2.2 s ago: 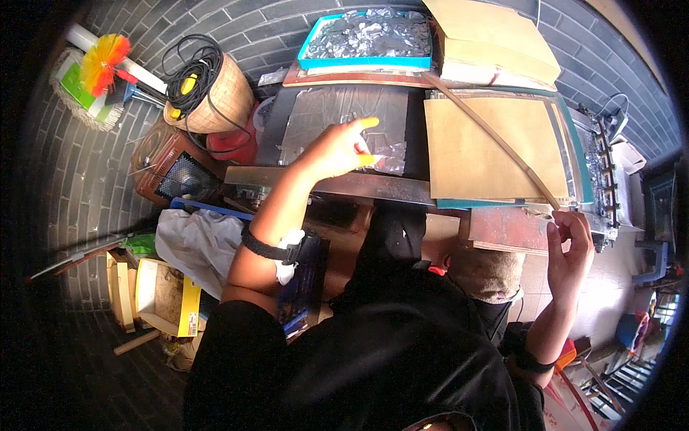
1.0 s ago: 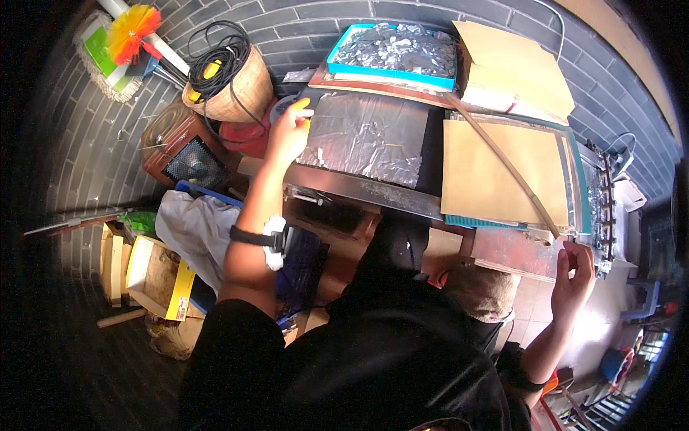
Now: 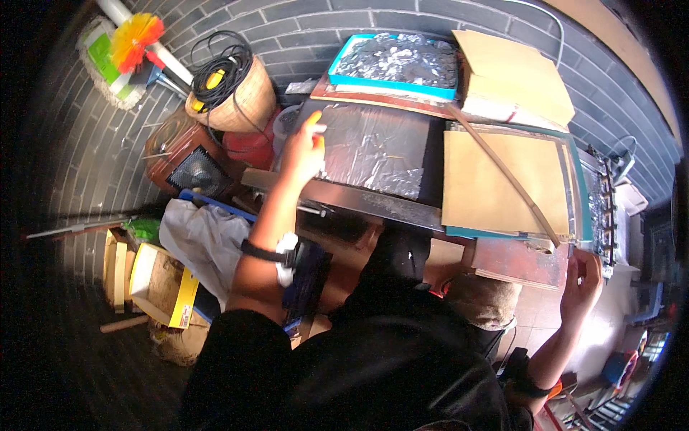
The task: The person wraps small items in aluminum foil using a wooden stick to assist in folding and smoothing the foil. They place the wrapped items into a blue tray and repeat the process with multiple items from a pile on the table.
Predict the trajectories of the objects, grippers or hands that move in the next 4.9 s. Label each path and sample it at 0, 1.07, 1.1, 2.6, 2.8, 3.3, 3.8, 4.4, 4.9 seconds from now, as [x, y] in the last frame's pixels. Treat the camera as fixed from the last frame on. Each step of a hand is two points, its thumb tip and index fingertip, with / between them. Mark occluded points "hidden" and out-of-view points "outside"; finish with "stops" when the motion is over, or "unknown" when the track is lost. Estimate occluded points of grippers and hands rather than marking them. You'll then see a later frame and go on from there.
smooth silver foil sheet: hidden [620, 231] [620, 231] [620, 231] [620, 231] [620, 231] [620, 231] [623, 226] [623, 207]
left hand: [318, 137]/[316, 114] [309, 150]/[293, 134] [311, 149]/[296, 133] [311, 148]/[295, 136] [309, 150]/[294, 138] [315, 150]/[299, 139] [302, 154]/[290, 142] [309, 155]/[295, 143] [315, 153]/[301, 138]
right hand: [575, 257]/[575, 253] [601, 220]/[598, 224] [601, 222]/[598, 226] [593, 217]/[590, 217] [592, 214]/[590, 217] [594, 220]/[591, 222] [601, 227]/[596, 233] [612, 225]/[612, 237] [636, 223]/[637, 225]

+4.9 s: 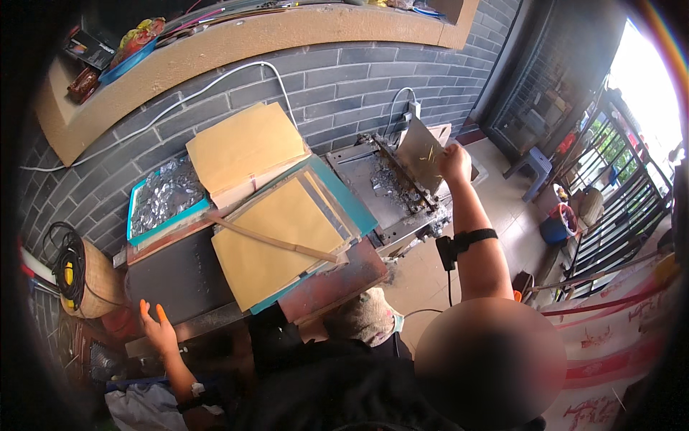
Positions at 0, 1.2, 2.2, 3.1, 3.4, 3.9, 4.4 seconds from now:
long wooden stick: [273, 242] hidden [254, 238] [305, 178] [318, 194] [333, 195] [329, 192]
smooth silver foil sheet: [423, 154] [238, 258] [188, 278] [181, 286] stops
left hand: [156, 306]/[142, 300] [202, 252]/[177, 170] [160, 282]/[156, 273] [185, 283]/[173, 262] [191, 289]/[184, 271] [151, 242]/[142, 219] [163, 217]/[167, 195]
right hand: [443, 154]/[447, 154] [193, 218]/[180, 200] [316, 249]/[315, 240] [325, 232]/[321, 229] [342, 245]/[338, 242] [356, 256]/[351, 253] [354, 259]/[350, 257]

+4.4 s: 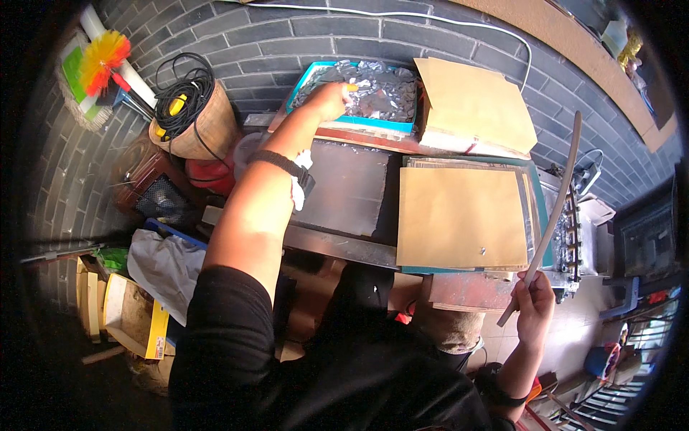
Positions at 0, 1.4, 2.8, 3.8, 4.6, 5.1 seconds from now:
long wooden stick: [557, 215] [494, 172] [462, 162] [503, 206] stops
small foil scrap: hidden [455, 247] [432, 253] [365, 229] [362, 225] [363, 223]
left hand: [337, 108]/[354, 90] [446, 240]/[455, 196] [429, 247]/[430, 202] [359, 223]/[349, 181] [358, 223]/[348, 176] [353, 218]/[342, 175]
right hand: [522, 281]/[520, 276] [457, 256]/[458, 243] [455, 267]/[449, 262] [482, 279]/[478, 272] stops

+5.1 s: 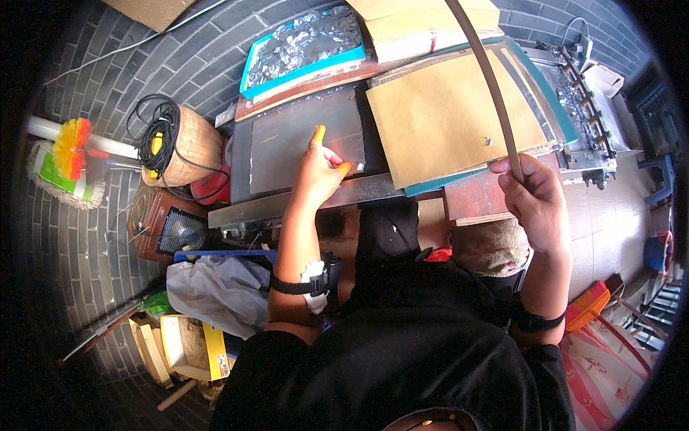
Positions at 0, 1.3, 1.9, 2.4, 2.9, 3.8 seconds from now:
long wooden stick: [490, 84] [497, 77] [508, 80] [517, 96] [473, 104] [479, 119]
left hand: [346, 166]/[318, 129] [368, 159]/[370, 148] [343, 164]/[324, 140] [326, 136]/[327, 125] [293, 85]/[294, 78] [246, 152]/[241, 142]
right hand: [500, 177]/[494, 172] [513, 166]/[499, 171] [524, 168]/[511, 170] [534, 177]/[523, 173] [526, 194]/[516, 179] [531, 198]/[522, 184]

